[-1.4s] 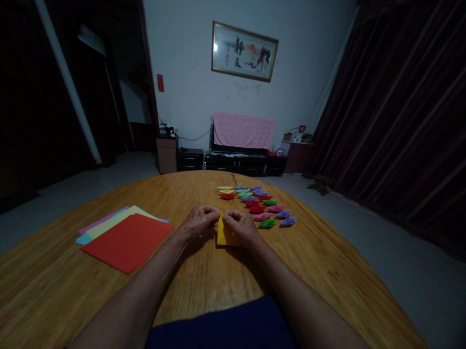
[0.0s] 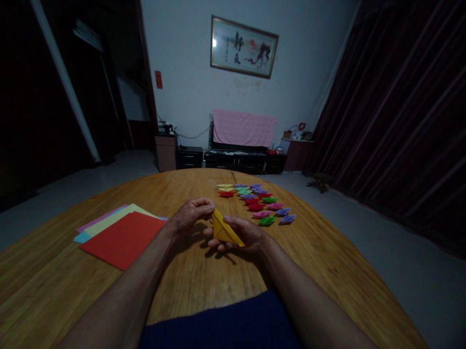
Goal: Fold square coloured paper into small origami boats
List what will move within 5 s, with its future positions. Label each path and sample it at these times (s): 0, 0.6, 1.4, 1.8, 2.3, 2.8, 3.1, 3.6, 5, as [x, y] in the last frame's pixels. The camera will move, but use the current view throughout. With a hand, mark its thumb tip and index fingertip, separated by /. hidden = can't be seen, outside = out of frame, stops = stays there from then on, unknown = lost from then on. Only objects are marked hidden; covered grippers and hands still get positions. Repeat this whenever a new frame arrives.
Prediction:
yellow folded paper: [224, 230] [223, 220] [220, 211] [221, 216] [220, 214] [216, 212] [214, 209] [216, 211] [221, 217]
left hand: [216, 209]/[213, 211] [223, 209]/[218, 212] [223, 209]/[219, 214] [222, 212]/[222, 212] [218, 217]/[222, 208] [218, 219]/[221, 207] [217, 219]/[221, 211] [220, 215]/[222, 215] [209, 217]/[217, 208]
right hand: [223, 216]/[210, 222] [220, 211]/[219, 208] [218, 216]/[216, 210] [217, 216]/[217, 208] [216, 218]/[216, 204] [217, 219]/[218, 204] [216, 218]/[218, 202] [219, 212]/[221, 198] [228, 210]/[229, 205]

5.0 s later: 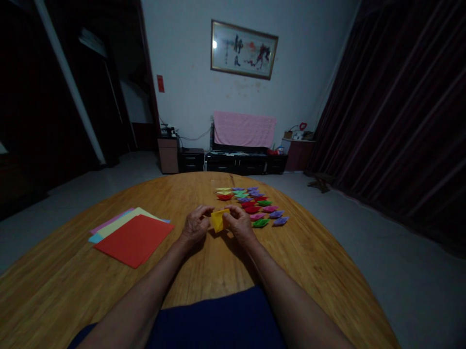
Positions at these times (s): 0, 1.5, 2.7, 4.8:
left hand: [207, 219]/[215, 211] [213, 210]/[211, 210] [217, 219]/[217, 212] [206, 233]/[211, 229]
right hand: [223, 213]/[225, 208] [218, 220]/[218, 227] [220, 222]/[219, 215] [222, 235]/[213, 231]

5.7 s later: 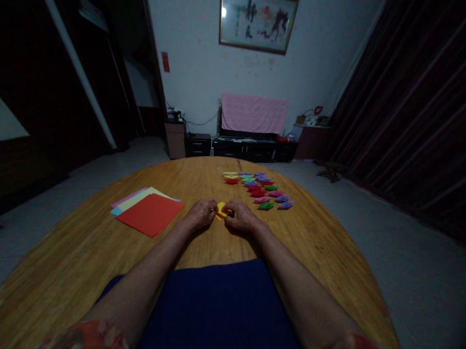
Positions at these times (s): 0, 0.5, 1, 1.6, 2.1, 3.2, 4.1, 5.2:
yellow folded paper: [221, 210] [221, 211] [221, 211] [220, 210] [221, 209] [219, 210] [221, 204] [224, 199]
left hand: [214, 212]/[218, 214] [213, 208]/[217, 210] [216, 210]/[217, 212] [214, 208]/[218, 206] [212, 207]/[216, 207] [210, 205]/[212, 208] [219, 203]/[216, 203] [224, 199]/[223, 198]
right hand: [227, 218]/[223, 214] [229, 213]/[224, 206] [228, 209]/[225, 207] [230, 208]/[224, 207] [232, 208]/[227, 204] [227, 204]/[225, 206] [226, 201]/[226, 197] [224, 198]/[226, 192]

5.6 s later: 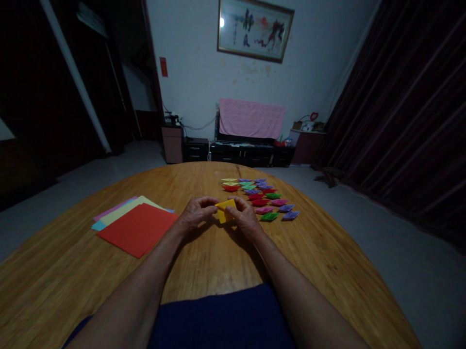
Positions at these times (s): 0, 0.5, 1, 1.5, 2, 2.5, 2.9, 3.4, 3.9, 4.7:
left hand: [221, 210]/[220, 204] [220, 208]/[218, 209] [220, 207]/[218, 209] [221, 206]/[218, 211] [219, 209]/[215, 213] [220, 210]/[217, 212] [220, 211]/[219, 212] [217, 205]/[214, 207] stops
right hand: [226, 207]/[228, 199] [225, 208]/[227, 202] [225, 207]/[226, 201] [225, 207]/[227, 201] [224, 209]/[226, 202] [222, 212]/[223, 203] [221, 214]/[222, 202] [229, 203]/[225, 204] [225, 211]/[225, 211] [223, 210]/[220, 210]

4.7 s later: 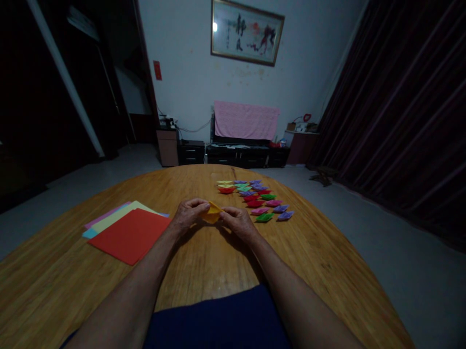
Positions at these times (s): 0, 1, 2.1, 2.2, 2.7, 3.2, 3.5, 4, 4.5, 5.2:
yellow folded paper: [212, 213] [216, 218] [216, 216] [218, 209] [222, 209] [219, 211] [217, 212] [216, 214] [214, 218] [217, 224]
left hand: [211, 205]/[209, 206] [218, 215]/[215, 212] [215, 211]/[212, 208] [212, 208]/[208, 206] [217, 209]/[215, 204] [216, 214]/[214, 209] [218, 217]/[217, 213] [219, 217]/[217, 217] [213, 220]/[211, 220] [213, 232]/[213, 232]
right hand: [218, 213]/[215, 213] [217, 216]/[219, 223] [218, 220]/[216, 216] [218, 216]/[217, 207] [221, 219]/[221, 206] [224, 217]/[220, 210] [219, 218]/[215, 212] [219, 218]/[223, 227] [220, 217]/[218, 220] [225, 230]/[222, 230]

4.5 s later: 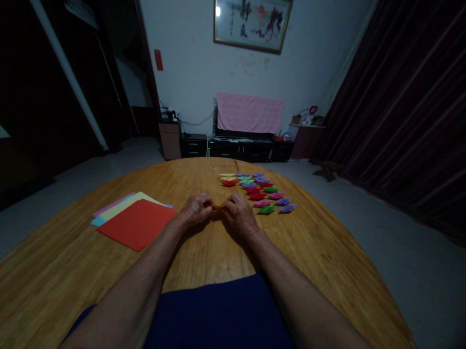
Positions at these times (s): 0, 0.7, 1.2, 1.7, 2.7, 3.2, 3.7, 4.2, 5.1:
yellow folded paper: [217, 208] [220, 215] [220, 213] [220, 212] [220, 213] [221, 213] [221, 213] [220, 213] [227, 216]
left hand: [216, 211]/[214, 210] [216, 222]/[216, 222] [213, 219]/[218, 221] [214, 215]/[219, 215] [213, 213]/[217, 214] [213, 214]/[216, 215] [211, 214]/[215, 216] [212, 208]/[216, 208] [225, 215]/[226, 213]
right hand: [223, 208]/[221, 211] [228, 221]/[224, 221] [228, 216]/[226, 220] [228, 213]/[223, 211] [228, 212]/[225, 212] [228, 212]/[226, 213] [228, 212]/[226, 208] [228, 213]/[225, 210] [232, 212]/[227, 212]

